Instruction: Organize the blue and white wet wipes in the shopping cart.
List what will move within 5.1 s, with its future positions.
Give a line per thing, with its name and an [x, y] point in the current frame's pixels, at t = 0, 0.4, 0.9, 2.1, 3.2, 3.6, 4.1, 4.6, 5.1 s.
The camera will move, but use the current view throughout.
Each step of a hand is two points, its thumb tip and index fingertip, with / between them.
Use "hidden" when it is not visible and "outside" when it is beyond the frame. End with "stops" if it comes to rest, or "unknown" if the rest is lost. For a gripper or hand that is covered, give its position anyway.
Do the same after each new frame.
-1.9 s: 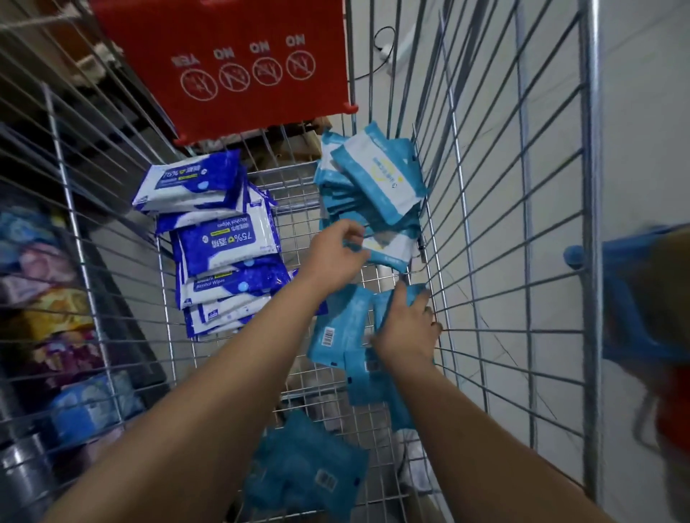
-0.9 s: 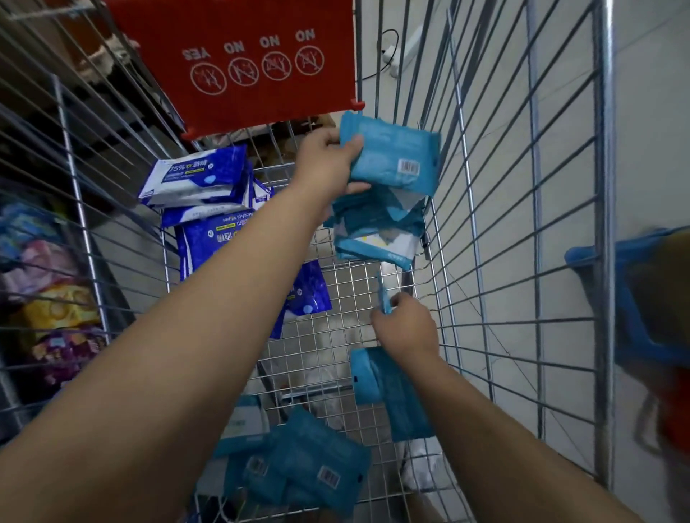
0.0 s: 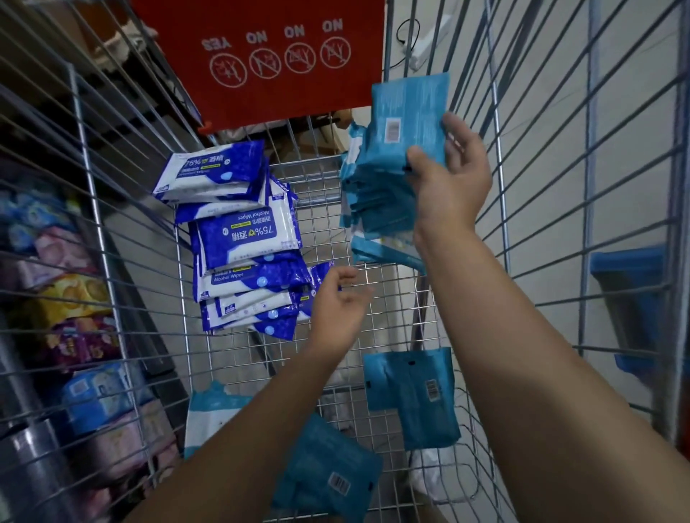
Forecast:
teal wet wipes pack: [408, 124] [418, 169] stops
teal wet wipes pack: [382, 381] [382, 381] [397, 374] [374, 275] hidden hidden hidden hidden hidden
teal wet wipes pack: [425, 398] [425, 398] [423, 422] [421, 286] [383, 261] stops
teal wet wipes pack: [336, 467] [336, 467] [336, 467] [336, 467] [327, 488] [330, 509] [324, 515] [321, 502] [322, 498]
teal wet wipes pack: [297, 473] [297, 473] [297, 473] [297, 473] [287, 481] [285, 493] [287, 498] [290, 495] [278, 492]
left hand: [371, 283]/[360, 271] [389, 351]/[387, 320] [411, 386]/[402, 338] [346, 257]/[363, 247] [321, 432]/[320, 414] [321, 475]/[324, 420] [304, 512]/[319, 436] [300, 507]/[315, 442] [314, 494]/[321, 441]
right hand: [409, 155]/[439, 126] [406, 226]/[447, 194] [416, 342]/[423, 314] [425, 288]/[429, 286] [337, 424]/[341, 411] [316, 497]/[319, 437] [321, 504]/[321, 444] [317, 498]/[332, 447] [331, 474]/[338, 440]

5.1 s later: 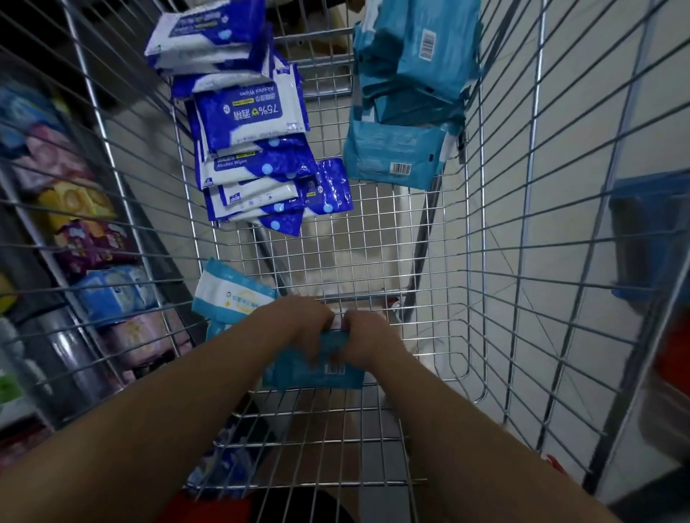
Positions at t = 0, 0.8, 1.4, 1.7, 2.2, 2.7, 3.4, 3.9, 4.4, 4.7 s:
teal wet wipes pack: [327, 361] [320, 374] [391, 206] [396, 232] [399, 212] [394, 231] [394, 231] [394, 231] [394, 231] hidden
teal wet wipes pack: [286, 367] [278, 370] [349, 219] [377, 135] [417, 155] stops
teal wipes pack with white band: [234, 295] [234, 295] [234, 295] [234, 295] [234, 295] [205, 271] [225, 297] [376, 215] [420, 191] hidden
teal wet wipes pack: [278, 353] [278, 353] [278, 353] [278, 353] [278, 353] [278, 353] [270, 362] [266, 359] [350, 301] [396, 204]
teal wipes pack with white band: [219, 329] [219, 329] [219, 329] [219, 329] [219, 329] [219, 329] [219, 329] [219, 329] [219, 329] [236, 340]
left hand: [318, 367]/[325, 329] [303, 377]/[319, 338] [353, 192]/[352, 186] [345, 103]/[347, 101] [353, 195]/[361, 171] [269, 295]/[268, 258] [245, 304]/[257, 267] [362, 218]/[372, 187] [327, 214]/[336, 210] [252, 314]/[262, 280]
right hand: [334, 353]/[341, 328] [318, 368]/[328, 348] [405, 201]/[406, 211] [414, 224]/[413, 229] [416, 228]/[440, 203] [314, 300]/[314, 259] [267, 361]/[280, 326] [267, 353]/[277, 350] [353, 288]/[348, 279] [416, 191]/[412, 157]

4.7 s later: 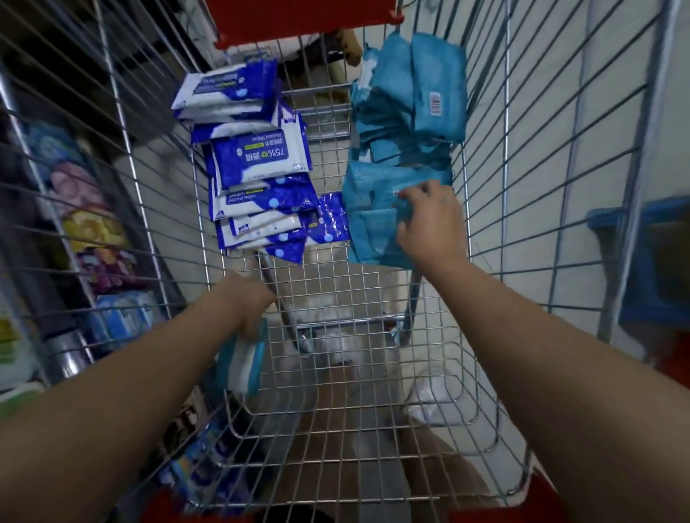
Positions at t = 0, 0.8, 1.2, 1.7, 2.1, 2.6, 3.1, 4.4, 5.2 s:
teal wet wipes pack: [390, 233] [391, 254] hidden hidden hidden hidden hidden hidden hidden
teal wipes pack with white band: [243, 358] [395, 216] [410, 227] [410, 231] [414, 236] [418, 238] [415, 238] [399, 240] [399, 240]
left hand: [256, 336]/[266, 304] [370, 227]/[366, 205] [380, 256]/[387, 196] [391, 256]/[356, 219] [390, 245]/[363, 196] [418, 231]/[367, 171] [395, 245]/[377, 189] [290, 208]/[255, 143] [235, 122]/[213, 63]
right hand: [408, 222]/[403, 192] [416, 271]/[424, 247] [398, 250]/[438, 245] [399, 236]/[418, 263] [416, 238]/[428, 257] [414, 232]/[410, 250] [411, 246]/[411, 259] [282, 153]/[297, 118] [279, 119]/[292, 80]

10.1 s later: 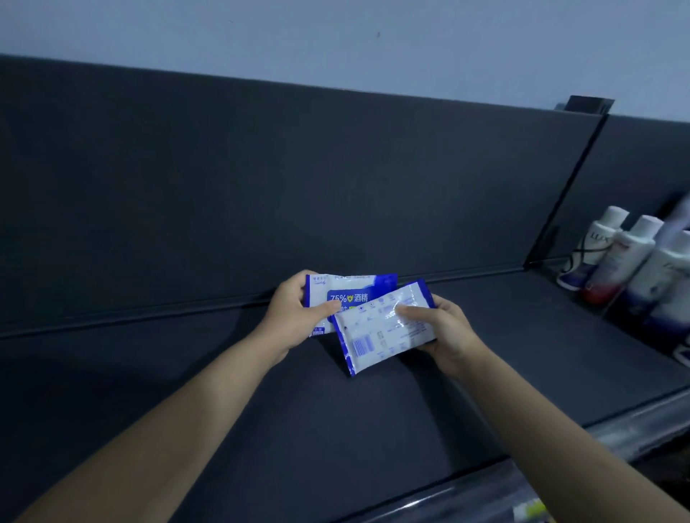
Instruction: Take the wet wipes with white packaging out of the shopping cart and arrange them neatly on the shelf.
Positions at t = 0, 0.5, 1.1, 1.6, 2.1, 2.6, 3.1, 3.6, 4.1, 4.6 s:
blue and white alcohol wipes pack: [350, 299] [391, 275] [399, 266] [399, 258] stops
blue and white alcohol wipes pack: [385, 327] [445, 302] [438, 297] [414, 274] [398, 281] [398, 277] [404, 304] [398, 304] [398, 273] [398, 274]
left hand: [338, 304]/[331, 290] [378, 279]/[375, 274] [383, 266]/[361, 260] [411, 284]/[399, 290] [382, 281]/[373, 271] [387, 289]/[365, 261] [412, 287]/[381, 253] [395, 310]/[371, 298] [387, 283]/[362, 260] [385, 274]/[351, 260]
right hand: [396, 312]/[392, 303] [458, 284]/[453, 270] [451, 279]/[447, 267] [468, 253]/[444, 268] [418, 277]/[417, 273] [417, 273]/[431, 262] [425, 288]/[432, 268] [417, 307]/[439, 302] [418, 266]/[429, 270] [416, 260]/[424, 263]

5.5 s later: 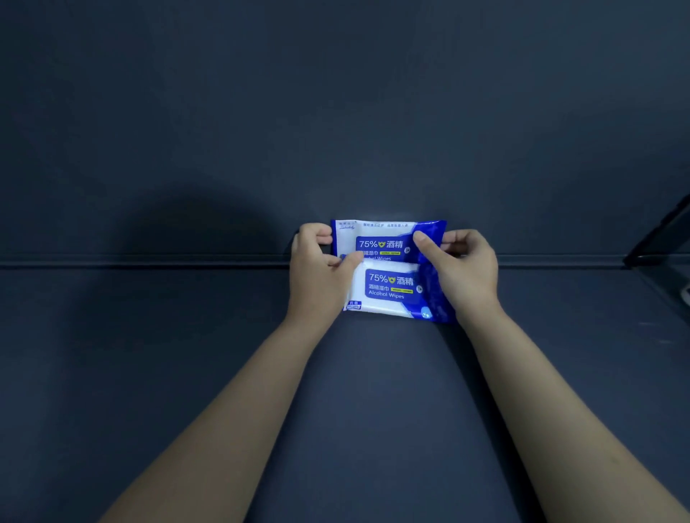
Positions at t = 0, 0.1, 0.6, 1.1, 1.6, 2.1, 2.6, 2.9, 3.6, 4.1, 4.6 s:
blue and white alcohol wipes pack: [388, 243] [388, 243] [390, 238] [390, 238] [390, 238] [389, 252] [387, 265] [386, 267] [383, 287] [383, 278] [378, 284]
blue and white alcohol wipes pack: [395, 290] [395, 290] [391, 272] [392, 260] [392, 294] [400, 339] stops
left hand: [360, 250]/[335, 232] [360, 254]/[335, 230] [332, 246]/[317, 229] [336, 239]/[322, 230] [367, 292]/[333, 280] [341, 247]/[335, 265] [350, 273]/[336, 264] [355, 276]/[334, 269] [354, 284]/[341, 282] [352, 281]/[337, 256] [353, 265]/[339, 257]
right hand: [420, 232]/[438, 241] [418, 236]/[437, 240] [425, 269]/[437, 261] [424, 253]/[437, 241] [417, 264]/[434, 249] [427, 242]/[435, 256] [408, 263]/[428, 270] [408, 270]/[433, 273] [413, 281]/[429, 287] [406, 293]/[428, 265] [405, 262]/[423, 275]

